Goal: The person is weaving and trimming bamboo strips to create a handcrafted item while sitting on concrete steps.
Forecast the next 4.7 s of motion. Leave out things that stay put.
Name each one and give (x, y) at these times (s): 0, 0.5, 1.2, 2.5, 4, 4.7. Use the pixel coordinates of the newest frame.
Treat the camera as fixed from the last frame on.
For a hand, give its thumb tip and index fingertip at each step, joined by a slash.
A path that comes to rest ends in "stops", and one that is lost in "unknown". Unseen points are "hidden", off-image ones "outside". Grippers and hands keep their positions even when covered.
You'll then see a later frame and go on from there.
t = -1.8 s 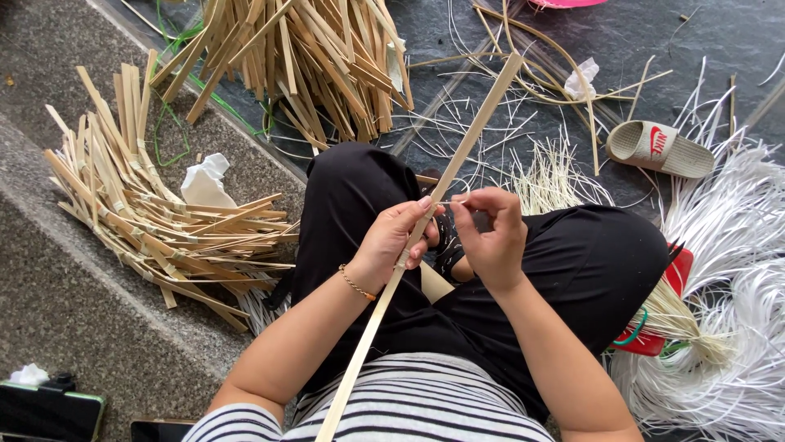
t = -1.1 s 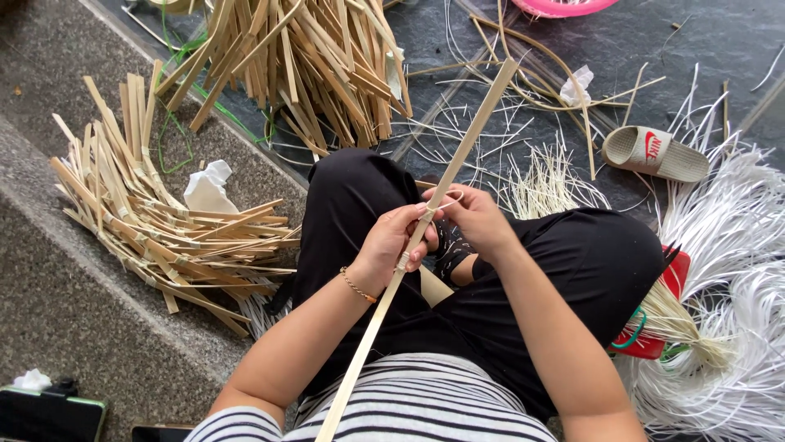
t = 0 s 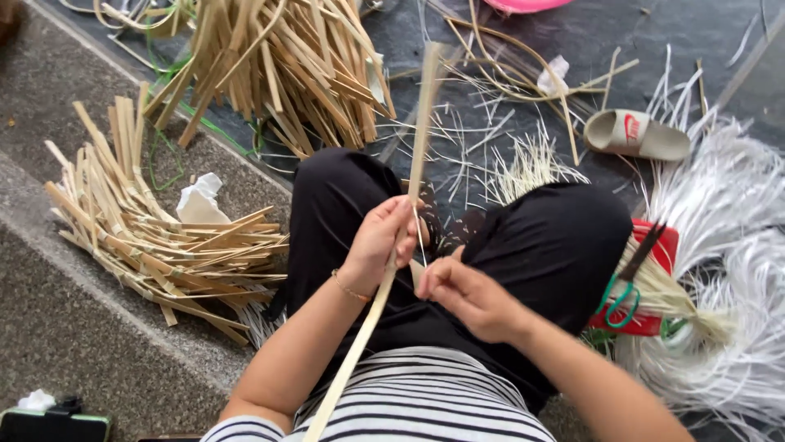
flat bamboo strip: (397, 252) (454, 208) (537, 256) (505, 341) (465, 173) (461, 175)
green-handled scissors: (628, 277) (634, 275) (624, 301) (592, 436) stops
thin cream binding strand: (421, 243) (483, 236) (580, 249) hidden hidden hidden
left hand: (408, 205)/(424, 213) (471, 180)/(477, 190) (558, 193)/(562, 198) (503, 338)/(521, 308) (461, 210)/(458, 211) (457, 216)/(455, 216)
right hand: (432, 295)/(430, 295) (590, 283)/(615, 280) (580, 310)/(615, 294) (533, 367)/(535, 367) (563, 262)/(554, 264) (555, 278)/(558, 278)

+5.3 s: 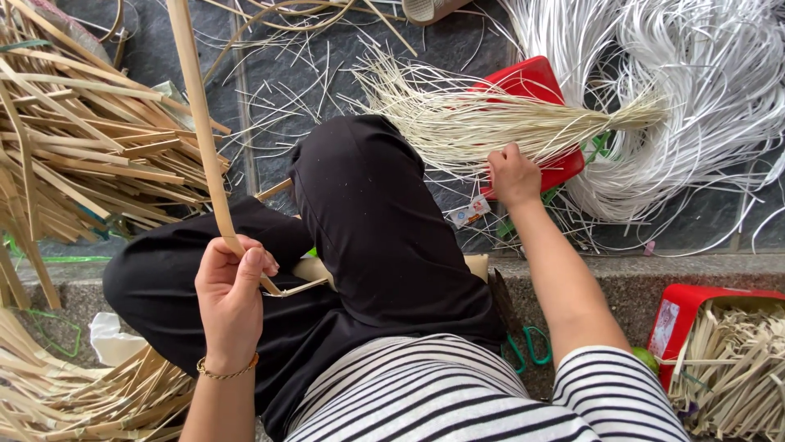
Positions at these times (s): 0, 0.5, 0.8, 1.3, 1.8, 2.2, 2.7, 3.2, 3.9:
flat bamboo strip: (222, 215) (216, 214) (356, 182) (251, 228) (213, 253) (182, 254) (198, 204) (312, 157) (283, 219)
thin cream binding strand: hidden hidden (356, 220) (300, 210) (336, 143) (368, 127) (364, 65) outside (315, 150)
left hand: (255, 250)/(254, 251) (267, 242)/(268, 239) (358, 230)/(359, 204) (285, 252)/(304, 246) (245, 266)/(262, 265) (221, 266)/(236, 262) (242, 229)/(262, 226) (298, 198)/(311, 184) (278, 236)/(280, 215)
right hand: (492, 163)/(494, 162) (475, 163)/(477, 158) (379, 214)/(367, 201) (315, 177)/(306, 182) (397, 63)/(381, 61) outside (396, 105)/(375, 118) (326, 35)/(326, 41) (301, 218)/(302, 206)

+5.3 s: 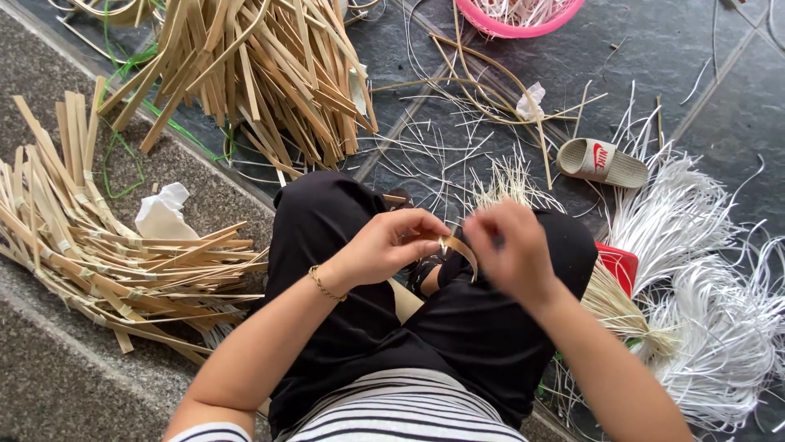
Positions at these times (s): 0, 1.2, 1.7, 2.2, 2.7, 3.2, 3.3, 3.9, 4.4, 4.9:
flat bamboo strip: (451, 242) (445, 246) (452, 257) (447, 251) (446, 264) (446, 260) (445, 264) (447, 256) (458, 259) (403, 211)
thin cream binding strand: (444, 244) (439, 252) (441, 257) (442, 279) (441, 187) (468, 349) (492, 313) (445, 284) (457, 213) hidden
left hand: (437, 247)/(445, 235) (433, 250)/(440, 240) (436, 266)/(444, 245) (435, 255)/(442, 246) (434, 273)/(443, 258) (437, 264)/(441, 252) (438, 271)/(440, 254) (437, 262)/(442, 250) (442, 266)/(457, 249) (442, 122)/(448, 136)
right hand: (462, 230)/(465, 228) (448, 272)/(440, 267) (444, 219)/(450, 235) (441, 286)/(436, 284) (440, 230)/(443, 248) (449, 283)/(450, 279) (453, 248)/(452, 248) (446, 289)/(446, 289) (450, 223)/(446, 236) (484, 157)/(487, 130)

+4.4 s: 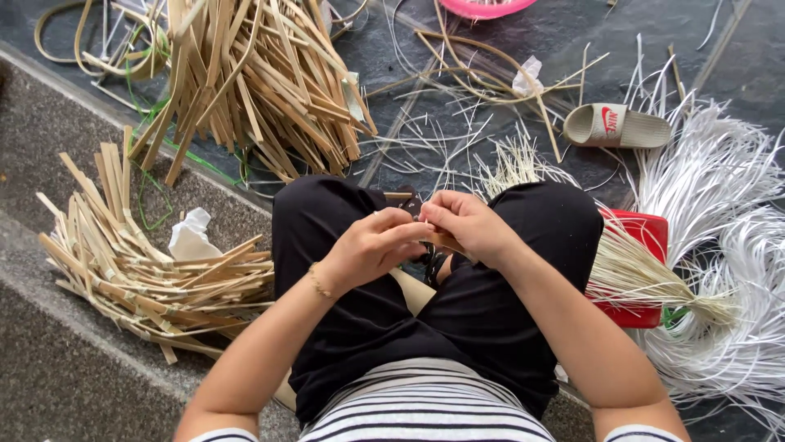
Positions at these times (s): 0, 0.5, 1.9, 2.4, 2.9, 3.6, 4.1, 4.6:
flat bamboo strip: (439, 239) (375, 201) (387, 244) (387, 243) (380, 252) (368, 236) (382, 248) (385, 259)
thin cream binding strand: (435, 196) hidden (436, 177) (428, 183) (400, 208) (443, 268) (442, 303) (443, 318)
left hand: (422, 248)/(430, 229) (395, 111)/(405, 123) (387, 199)/(406, 210) (388, 202)/(407, 214) (370, 190)/(402, 205) (372, 163)/(388, 167) (403, 203)/(418, 189) (415, 220)/(426, 197)
right hand: (429, 207)/(429, 220) (434, 135)/(432, 109) (422, 187)/(428, 179) (408, 197)/(403, 199) (397, 239)/(392, 234) (564, 371)/(561, 366) unknown

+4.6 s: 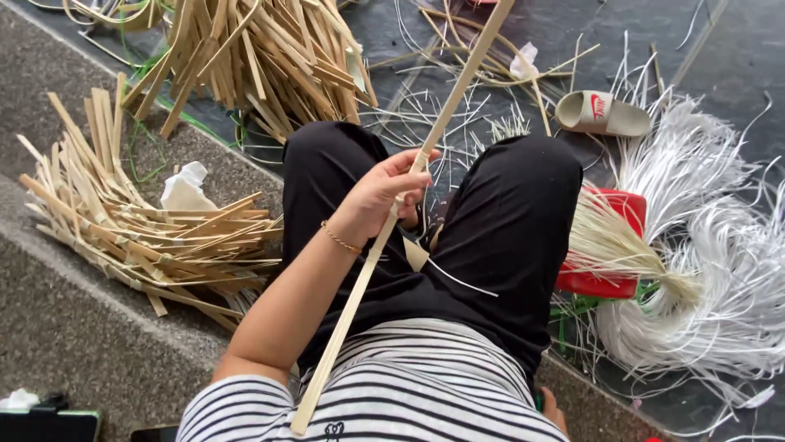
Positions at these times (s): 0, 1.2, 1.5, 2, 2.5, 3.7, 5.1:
flat bamboo strip: (394, 215) (290, 177) (355, 218) (122, 265) hidden hidden hidden
green-handled scissors: hidden (504, 328) (518, 317) stops
thin cream binding strand: (448, 275) (360, 136) (409, 199) (466, 83) (489, 131) (598, 115) (496, 194)
flat bamboo strip: hidden hidden hidden hidden (300, 164) (484, 152) (452, 164)
left hand: (428, 176)/(438, 156) (299, 99)/(297, 76) (383, 161)/(386, 133) (112, 242)/(95, 237) (268, 141)/(272, 140) (430, 148)/(427, 157) (445, 172)/(446, 164)

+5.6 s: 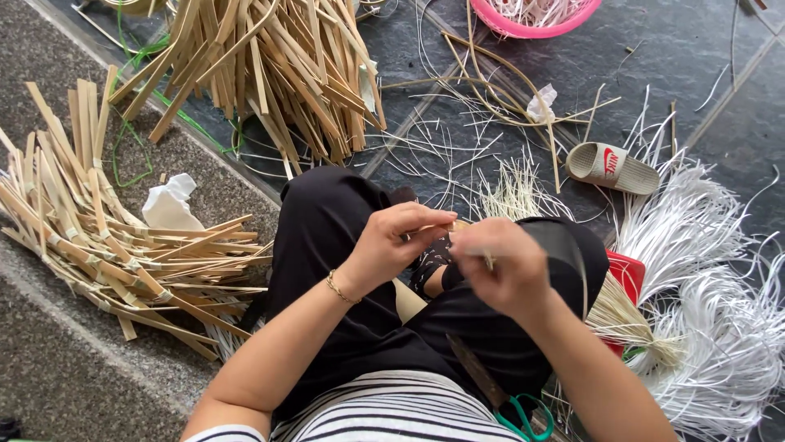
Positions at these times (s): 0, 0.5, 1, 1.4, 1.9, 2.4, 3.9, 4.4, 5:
thin cream binding strand: (574, 252) (457, 227) (498, 314) (456, 208) (449, 316) (457, 222) (455, 190) (456, 331) (460, 192)
flat bamboo strip: (456, 226) (464, 244) (454, 253) (463, 252) (457, 249) (460, 256) (464, 258) (461, 258) (453, 267)
left hand: (443, 235)/(454, 216) (444, 246)/(453, 230) (447, 257)/(457, 246) (442, 260)/(455, 237) (443, 253)/(455, 242) (443, 263)/(454, 244) (446, 269)/(457, 248) (446, 260)/(454, 251) (440, 274)/(450, 251)
right hand: (457, 247)/(459, 241) (463, 229)/(466, 234) (464, 251)/(466, 250) (455, 224)/(457, 235) (445, 287)/(446, 282) (465, 226)/(467, 237) (456, 212)/(456, 219) (440, 301)/(448, 297) (442, 232)/(444, 246)

